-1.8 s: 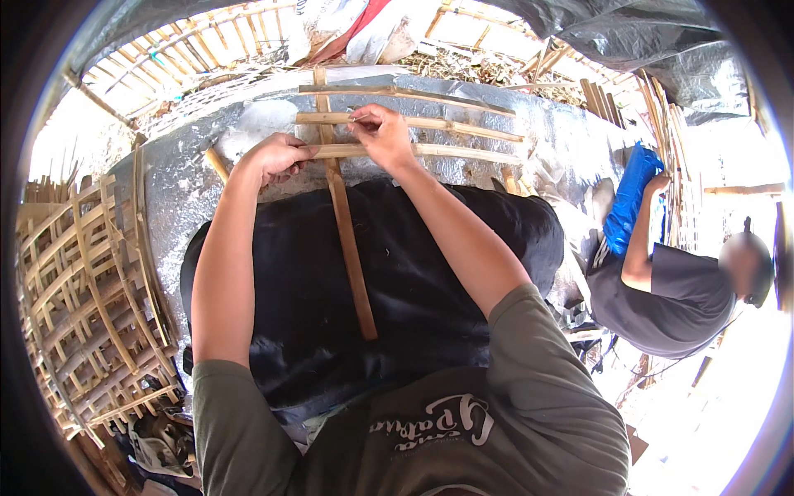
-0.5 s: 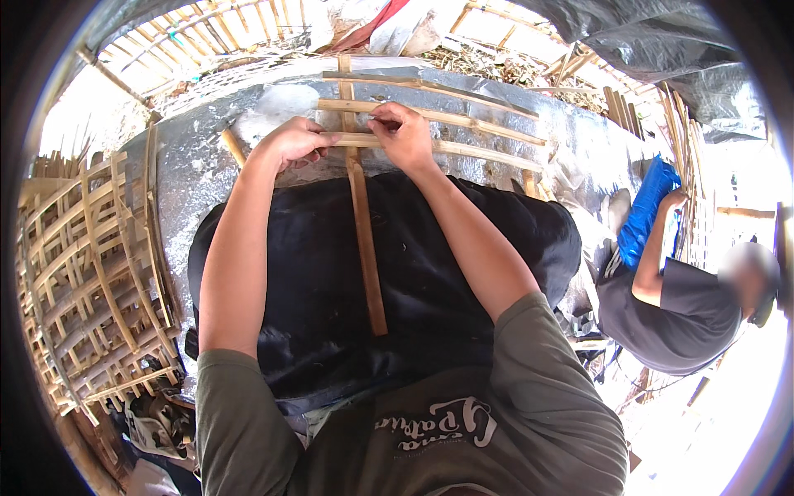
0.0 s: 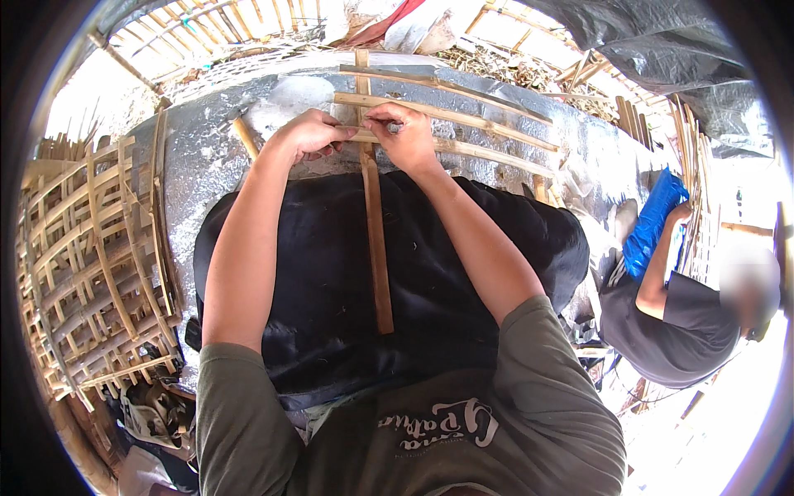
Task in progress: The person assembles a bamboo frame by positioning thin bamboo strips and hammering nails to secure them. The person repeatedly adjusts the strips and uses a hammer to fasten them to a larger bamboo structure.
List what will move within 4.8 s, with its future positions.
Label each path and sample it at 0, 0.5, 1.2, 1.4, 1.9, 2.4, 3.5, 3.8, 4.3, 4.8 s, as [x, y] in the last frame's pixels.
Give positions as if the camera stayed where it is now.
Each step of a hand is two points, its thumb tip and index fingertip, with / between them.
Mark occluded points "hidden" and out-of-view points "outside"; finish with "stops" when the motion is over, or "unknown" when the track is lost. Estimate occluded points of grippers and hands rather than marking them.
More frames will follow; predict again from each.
left hand: [358, 133]/[344, 144] [359, 133]/[346, 143] [300, 107]/[307, 97] [322, 112]/[337, 100] [348, 121]/[356, 105] [359, 131]/[364, 118] [365, 123]/[363, 117] stops
right hand: [368, 123]/[368, 117] [369, 126]/[369, 122] [369, 127]/[369, 122] [368, 126]/[367, 121] [376, 127]/[372, 122] [388, 131]/[371, 121] [381, 121]/[381, 104] [379, 122]/[381, 104] [380, 119]/[383, 104] [391, 109]/[390, 95]

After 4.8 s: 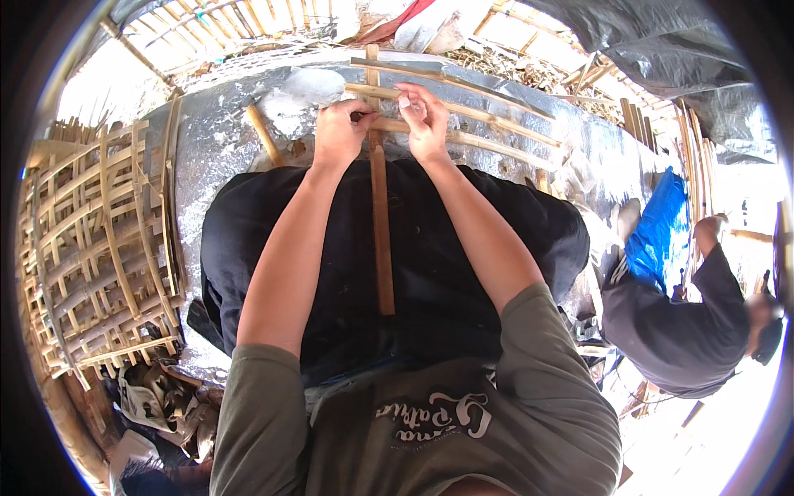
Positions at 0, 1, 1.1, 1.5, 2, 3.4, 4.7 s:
wooden-handled metal hammer: [264, 135] [275, 131] [276, 130] [275, 131] [349, 22] [418, 121] [422, 116]
right hand: [398, 100]/[397, 87] [272, 156]/[285, 137] [280, 154]/[285, 133] [248, 126]/[251, 127] outside [427, 145]/[428, 126] [425, 141]/[431, 118]

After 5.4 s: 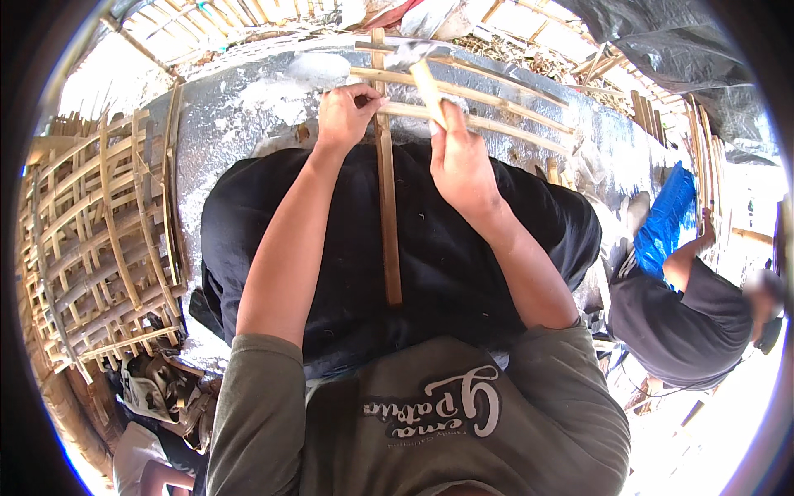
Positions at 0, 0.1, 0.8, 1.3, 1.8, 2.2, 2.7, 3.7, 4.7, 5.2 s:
wooden-handled metal hammer: [433, 102] [439, 103] [437, 104] [424, 119] [432, 92] [423, 101] [420, 103] [425, 106] [428, 103] [431, 105]
left hand: [385, 102]/[375, 101] [386, 101]/[376, 100] [386, 102]/[376, 102] [384, 104]/[375, 102] [387, 107]/[380, 101] [383, 108]/[374, 99] [390, 154]/[382, 118] [412, 150]/[399, 108] [412, 152]/[403, 108] [407, 160]/[397, 105]
right hand: [432, 131]/[440, 112] [434, 127]/[445, 107] [434, 133]/[437, 115] [428, 136]/[434, 132] [433, 107]/[442, 103] [422, 119]/[429, 114] [418, 119]/[426, 111] [422, 120]/[429, 117] [426, 119]/[435, 117] [428, 120]/[437, 118]

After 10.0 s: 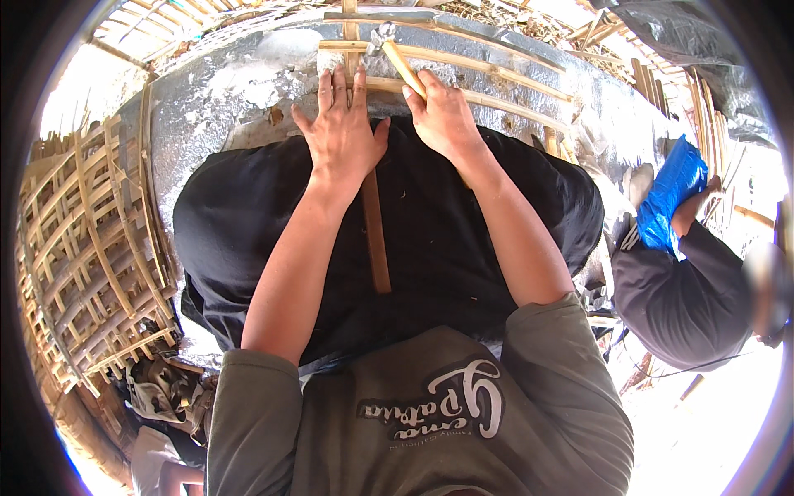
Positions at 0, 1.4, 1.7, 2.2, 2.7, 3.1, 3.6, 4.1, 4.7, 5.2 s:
wooden-handled metal hammer: [409, 76] [406, 74] [408, 74] [413, 75] [413, 77] [414, 73] [403, 87] [418, 71] [400, 95] [414, 61]
thin pale bamboo strip: [465, 95] [467, 95] [466, 95] [467, 96] [468, 96] [469, 96] [460, 93] [458, 93] [444, 91] [432, 90]
left hand: [380, 119]/[360, 71] [387, 125]/[379, 75] stops
right hand: [407, 92]/[416, 89] [407, 88]/[416, 84] [407, 89]/[417, 85] [410, 90]/[420, 88] [412, 92]/[421, 89] [414, 88]/[424, 89] [410, 112]/[418, 95] [413, 101]/[423, 91] [409, 118]/[419, 110] [415, 90]/[422, 75]

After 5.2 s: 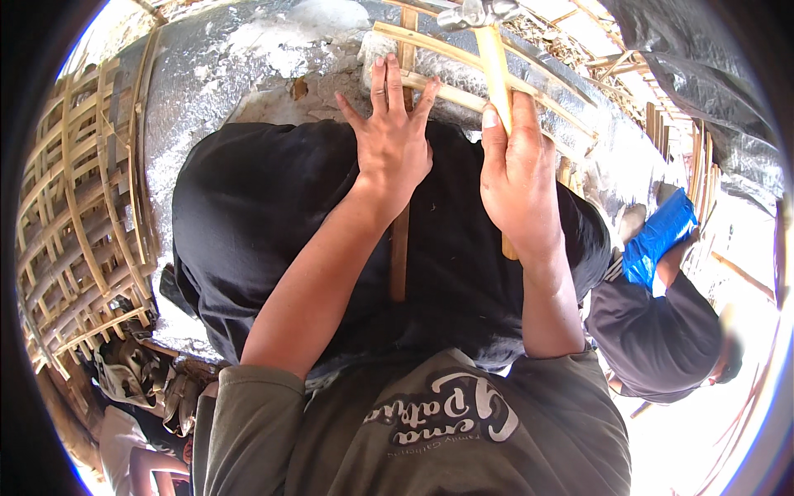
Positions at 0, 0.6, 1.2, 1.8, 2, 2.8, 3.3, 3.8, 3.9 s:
wooden-handled metal hammer: [498, 84] [465, 88] [460, 100] [474, 108] [474, 96] [489, 100] [475, 109] [504, 114] [447, 114]
thin pale bamboo strip: [479, 104] [494, 111] [502, 115] [500, 116] [507, 117] [510, 117] [504, 116] [485, 105] [489, 107]
right hand: [491, 116]/[501, 101] [473, 126]/[485, 109] [466, 128]/[477, 119] [470, 135]/[483, 124] [472, 133]/[485, 118] [470, 133]/[482, 130] [466, 134]/[479, 129] [471, 140]/[485, 139] [457, 144]/[470, 136]

